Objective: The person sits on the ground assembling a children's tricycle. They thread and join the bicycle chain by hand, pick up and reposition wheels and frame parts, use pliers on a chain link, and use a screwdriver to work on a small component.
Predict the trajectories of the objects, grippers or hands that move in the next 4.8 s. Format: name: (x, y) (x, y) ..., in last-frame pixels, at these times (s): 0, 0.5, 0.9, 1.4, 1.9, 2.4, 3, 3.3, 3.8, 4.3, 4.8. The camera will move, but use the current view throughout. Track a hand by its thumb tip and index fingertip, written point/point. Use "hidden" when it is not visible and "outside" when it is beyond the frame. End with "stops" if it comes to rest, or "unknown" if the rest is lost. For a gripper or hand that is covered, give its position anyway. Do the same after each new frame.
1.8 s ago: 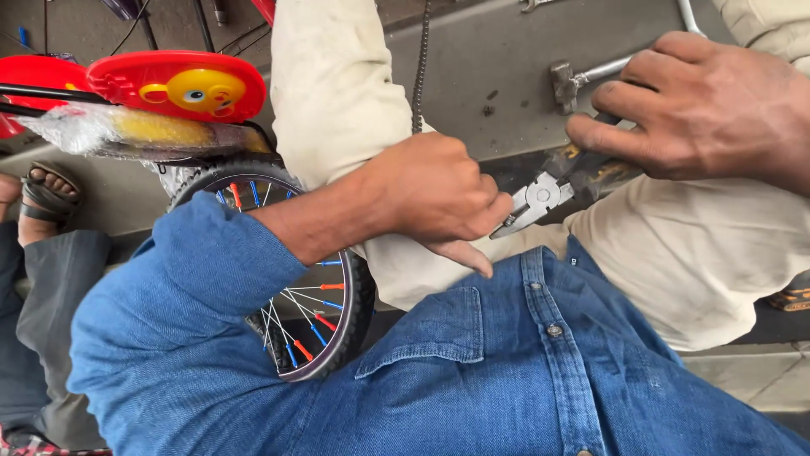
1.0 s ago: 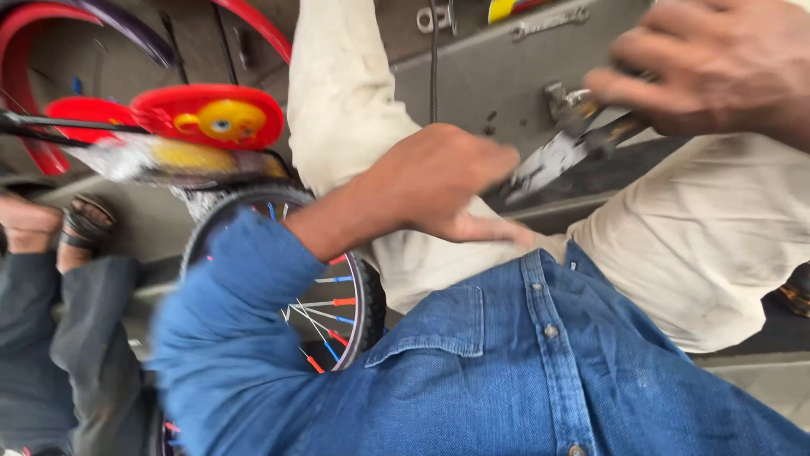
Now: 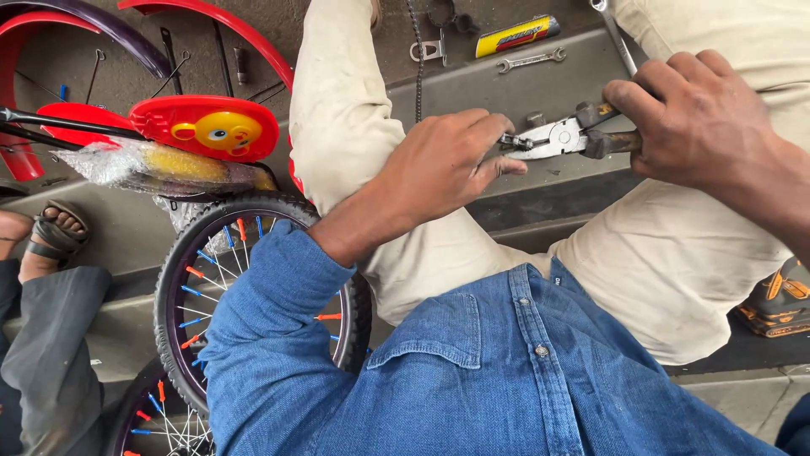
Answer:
metal pliers with dark handles: (582, 134) (585, 130) (566, 97) (516, 122) stops
bicycle chain: (419, 79) (431, 69) (451, 23) outside outside outside (397, 25) (388, 31) (376, 47) (388, 43) (402, 45)
yellow and green screwdriver: hidden outside outside outside outside (631, 123) (601, 170) (598, 165) (593, 159) (587, 162) (581, 167)
left hand: (522, 175)/(501, 138) (524, 157)/(500, 129) (480, 116)/(474, 98) (441, 72)/(447, 60) (470, 83)/(474, 59) (535, 47)/outside (539, 73)/(561, 18) (540, 70)/(559, 17) (531, 71)/(546, 16) (536, 79)/(557, 29) (533, 83)/(565, 33)
right hand: (647, 141)/(616, 93) (634, 146)/(616, 89) (600, 126)/(596, 91) (535, 50)/(544, 35) outside (645, 169)/(621, 149) (607, 211)/(614, 175) (603, 209)/(619, 169) (601, 200)/(617, 162) (600, 201)/(610, 159) (587, 202)/(593, 150)

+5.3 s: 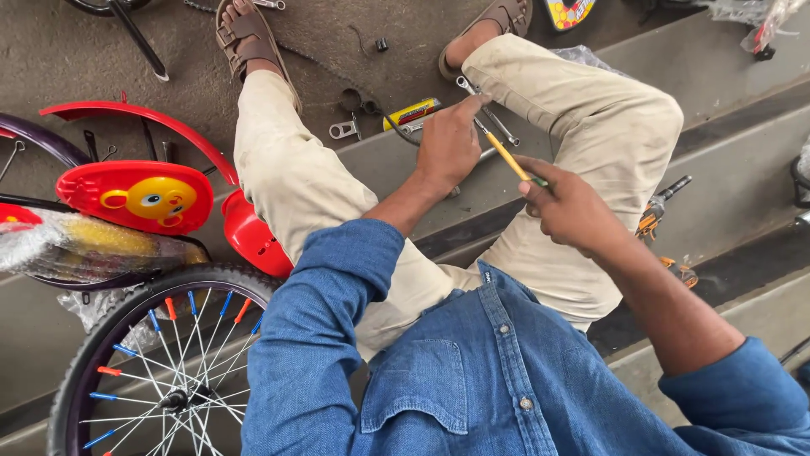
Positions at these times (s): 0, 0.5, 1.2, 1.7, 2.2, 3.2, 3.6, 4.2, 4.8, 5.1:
bicycle chain: (377, 106) (393, 91) (412, 65) (406, 56) (412, 57) (428, 48) (427, 48) (428, 48) (432, 41) (433, 39)
yellow and green screwdriver: (514, 165) (582, 131) (653, 110) (652, 112) (683, 86) (762, 15) (759, 13) (767, 4) outside outside
left hand: (467, 125)/(486, 95) (479, 131)/(485, 99) (481, 114)/(498, 74) (472, 73)/(482, 66) (480, 81)/(492, 64) (482, 66)/(486, 50) (483, 66)/(487, 50) (477, 64)/(484, 50) (475, 61)/(480, 50) (472, 64)/(479, 54)
right hand: (521, 190)/(512, 163) (529, 194)/(529, 163) (531, 180)/(514, 161) (530, 175)/(514, 153) (535, 188)/(528, 167) (534, 183)/(535, 152) (531, 178)/(535, 145) (533, 178)/(536, 141) (542, 179)/(544, 140) (541, 182)/(540, 144)

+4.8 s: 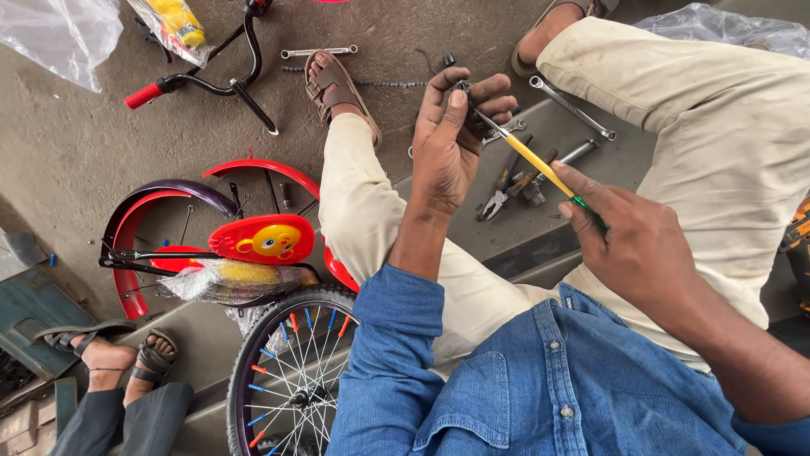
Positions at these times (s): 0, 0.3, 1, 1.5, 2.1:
bicycle chain: (405, 85) (403, 86) (389, 89) (380, 124) (353, 153)
yellow and green screwdriver: (544, 168) (545, 174) (517, 171) (468, 149) (528, 82)
left hand: (458, 91)/(465, 73) (452, 97)/(461, 80) (432, 103)/(441, 86) (399, 95)/(419, 70) (434, 92)/(443, 72)
right hand: (562, 210)/(558, 163) (562, 212)/(554, 167) (542, 218)/(535, 170) (497, 187)/(491, 142) (508, 127)/(513, 118)

